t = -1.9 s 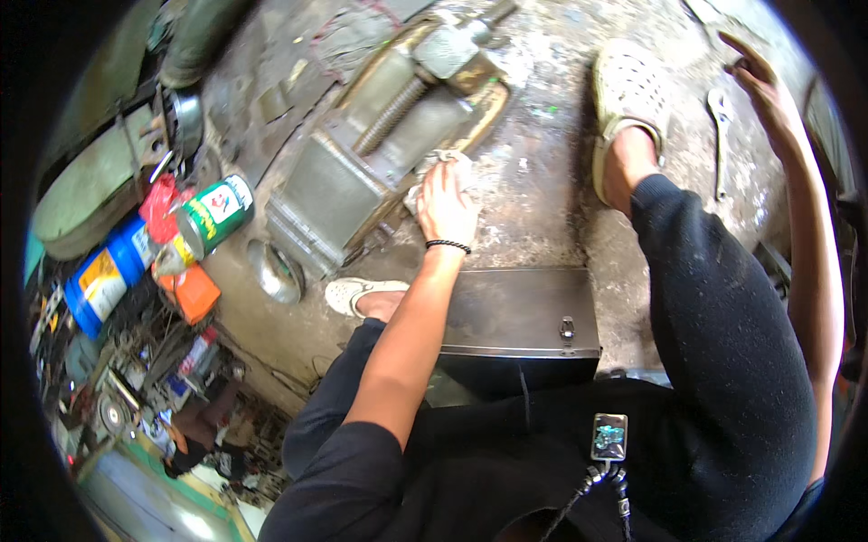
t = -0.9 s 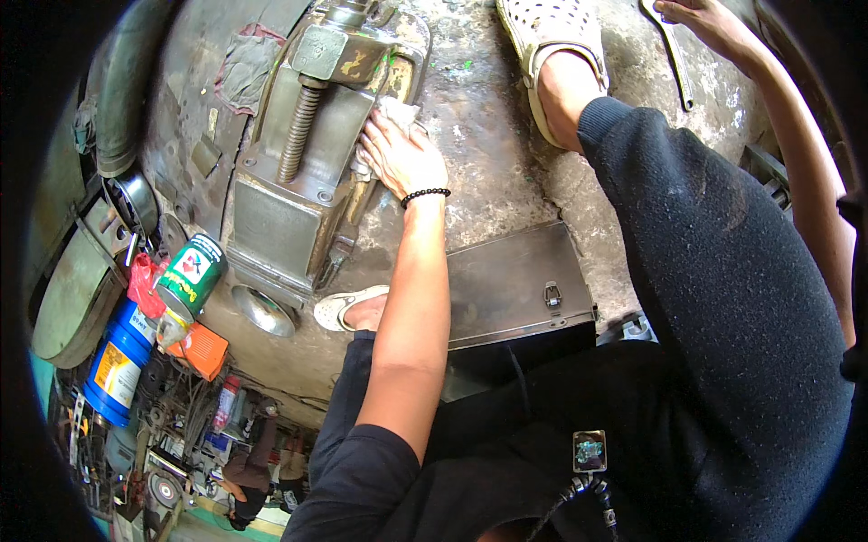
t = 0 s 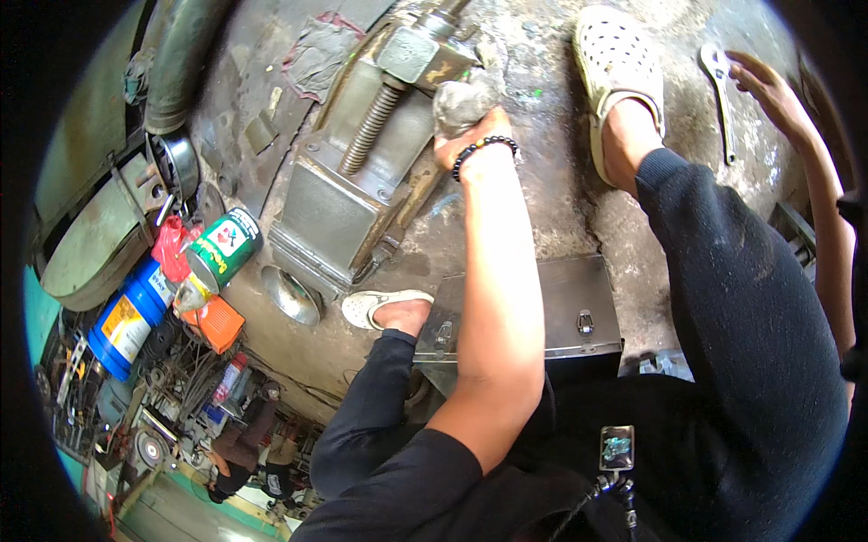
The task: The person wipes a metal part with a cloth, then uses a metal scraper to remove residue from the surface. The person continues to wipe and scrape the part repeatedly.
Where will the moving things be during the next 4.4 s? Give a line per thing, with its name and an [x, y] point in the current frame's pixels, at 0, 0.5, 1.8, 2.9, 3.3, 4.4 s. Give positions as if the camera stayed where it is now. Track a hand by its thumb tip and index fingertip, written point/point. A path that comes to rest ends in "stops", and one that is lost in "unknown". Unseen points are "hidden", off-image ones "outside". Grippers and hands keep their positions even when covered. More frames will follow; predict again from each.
dirty off-white wiping cloth: [462, 104] [433, 164] [503, 102] [441, 214] [421, 240] [407, 237]
left hand: [434, 118]/[436, 86] [406, 162]/[411, 129] [496, 142]/[482, 103] [439, 229]/[433, 199] [412, 260]/[403, 236] [414, 250]/[403, 246]
right hand: [734, 69]/[729, 54] [722, 75]/[720, 60] [720, 76]/[719, 61] [719, 76]/[716, 57] [728, 79]/[727, 63] [721, 89]/[719, 73]

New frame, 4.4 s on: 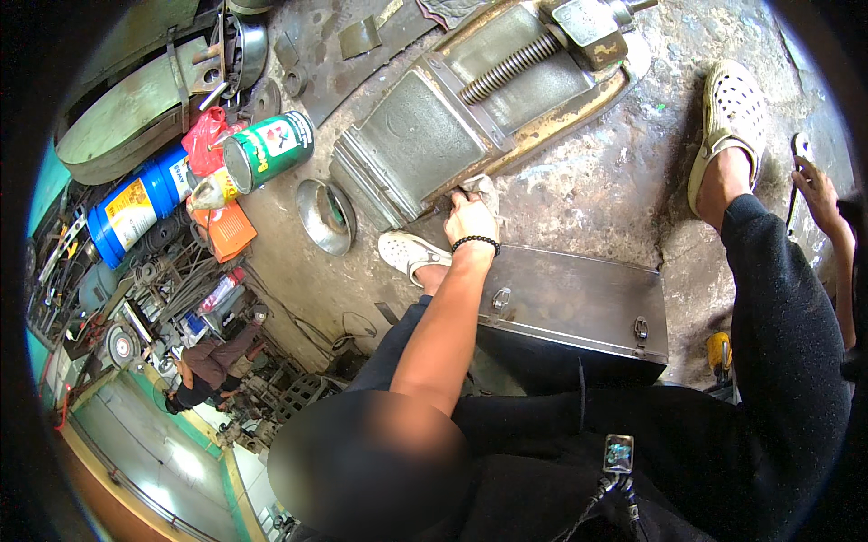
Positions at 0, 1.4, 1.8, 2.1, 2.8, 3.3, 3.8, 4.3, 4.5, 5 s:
dirty off-white wiping cloth: [477, 192] [470, 201] [449, 221] [460, 204] [467, 201] [459, 207] [440, 172] [314, 139] [300, 91] [261, 194]
left hand: [481, 208]/[469, 200] [465, 217]/[459, 197] [439, 234]/[429, 214] [477, 207]/[448, 195] [485, 218]/[456, 194] [477, 232]/[453, 217] [422, 196]/[418, 166] [314, 157]/[314, 160] [291, 106]/[297, 118] [250, 215]/[252, 204]
right hand: [797, 172]/[799, 158] [803, 187]/[806, 178] [808, 172]/[808, 158] [809, 178]/[809, 162] [810, 181]/[811, 168] [808, 174]/[811, 160] [816, 160]/[813, 133] [809, 121]/[801, 95] [798, 91]/[787, 65] [377, 15]/outside

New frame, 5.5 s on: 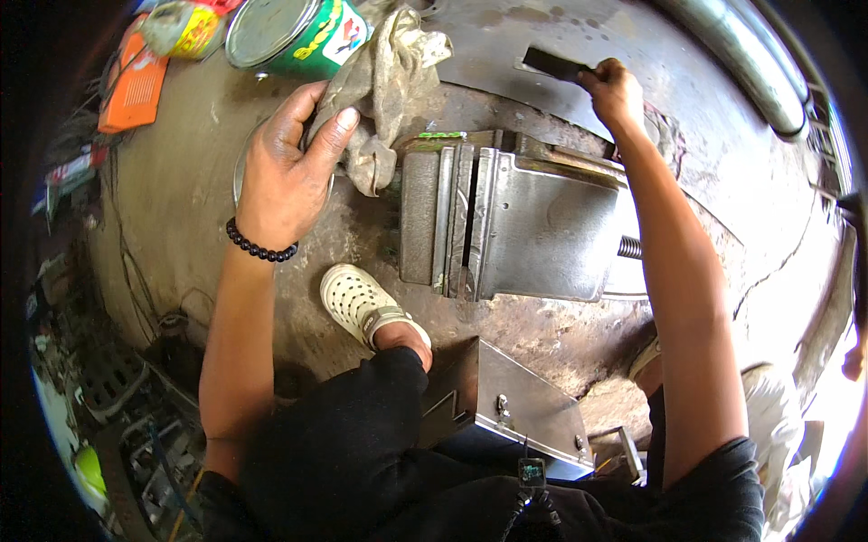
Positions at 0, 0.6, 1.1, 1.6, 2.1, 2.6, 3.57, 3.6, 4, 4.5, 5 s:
dirty off-white wiping cloth: [387, 92] [478, 93] [605, 248] [615, 336] [628, 368] [354, 481] [394, 499] [399, 487] [683, 214] [670, 210] [677, 217]
thin dark rectangular scraper sheet: [556, 65] [772, 282] [826, 340] [734, 313] [754, 275] [767, 278] [808, 287] [809, 303] [685, 290] [678, 248] [685, 295]
left hand: [349, 114]/[345, 93] [422, 116]/[409, 79] [629, 238]/[602, 180] [605, 356]/[630, 306] [575, 442]/[625, 364] outside/[413, 532] [365, 535]/[364, 491] [371, 528]/[369, 482] [667, 233]/[693, 202] [659, 224]/[666, 200] [670, 234]/[674, 212]
right hand: [578, 74]/[596, 76] [781, 272]/[781, 246] [815, 314]/[826, 297] [725, 314]/[733, 299] [748, 278]/[749, 260] [344, 148]/[309, 144] [783, 272]/[781, 225] [792, 297]/[793, 255] [668, 304]/[686, 284] [665, 275]/[667, 247] [678, 299]/[692, 266]

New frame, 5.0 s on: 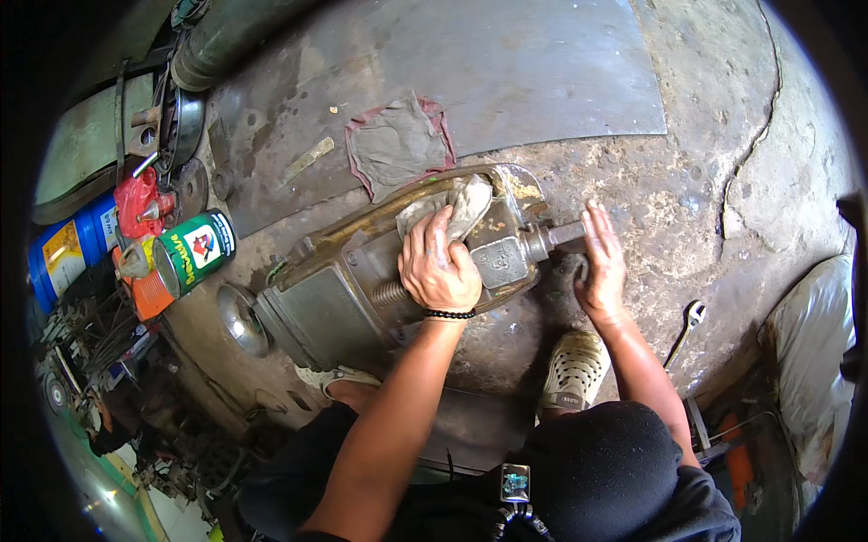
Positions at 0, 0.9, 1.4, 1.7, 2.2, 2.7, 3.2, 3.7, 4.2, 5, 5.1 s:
thin dark rectangular scraper sheet: [580, 264] [552, 203] [554, 198] [556, 194] [550, 196] [546, 194] [566, 265] [606, 263] [560, 215] [550, 207] [550, 204]
right hand: [592, 263]/[582, 217] [544, 251]/[530, 211] [545, 246]/[533, 204] [546, 245]/[531, 203] [546, 248]/[527, 208] [547, 250]/[527, 214] [572, 275]/[561, 238] [618, 255]/[608, 208] [555, 268]/[536, 240] [546, 255]/[529, 223] [546, 255]/[528, 225]

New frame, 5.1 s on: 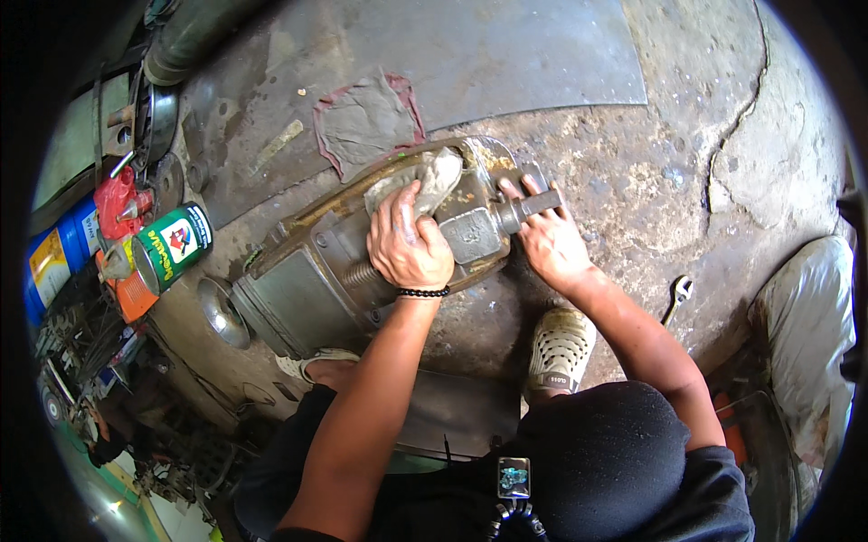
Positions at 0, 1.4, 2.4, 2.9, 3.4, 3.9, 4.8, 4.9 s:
thin dark rectangular scraper sheet: [526, 178] [531, 182] [541, 167] [538, 172] [530, 168] [532, 184] stops
right hand: [523, 231]/[504, 199] [527, 231]/[508, 194] [527, 216]/[512, 174] [529, 221]/[512, 180] [524, 226]/[504, 188] [546, 255]/[519, 209] [508, 285]/[512, 200] [504, 284]/[508, 195]

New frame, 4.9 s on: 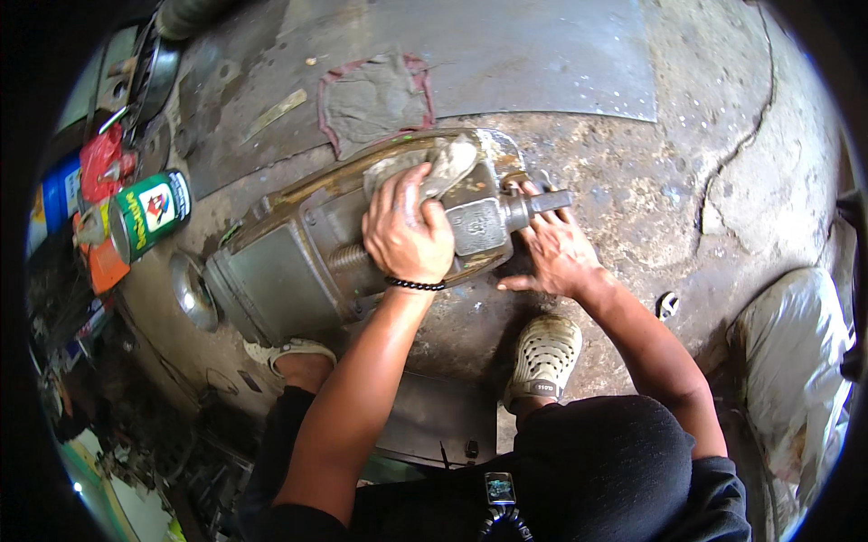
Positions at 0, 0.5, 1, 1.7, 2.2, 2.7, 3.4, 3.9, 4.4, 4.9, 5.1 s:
thin dark rectangular scraper sheet: [533, 182] [536, 181] [533, 180] [531, 179] [528, 179] [532, 169] [529, 168] [541, 192] [544, 201] [554, 213] [538, 180]
left hand: [423, 197]/[421, 165] [422, 202]/[421, 170] [424, 199]/[421, 170] [426, 199]/[424, 170] [425, 198]/[423, 172] [425, 199]/[426, 169] [426, 196]/[425, 168] [426, 201]/[426, 170] [426, 200]/[426, 169] [411, 192]/[409, 162] [407, 189]/[404, 159]
right hand: [496, 284]/[508, 194] [501, 284]/[507, 190] [494, 276]/[503, 191] [500, 278]/[507, 192] [493, 273]/[503, 190] [493, 274]/[505, 180] [494, 276]/[506, 188] [503, 286]/[514, 206] [537, 258]/[521, 224] [565, 227]/[553, 194] [525, 227]/[513, 192]

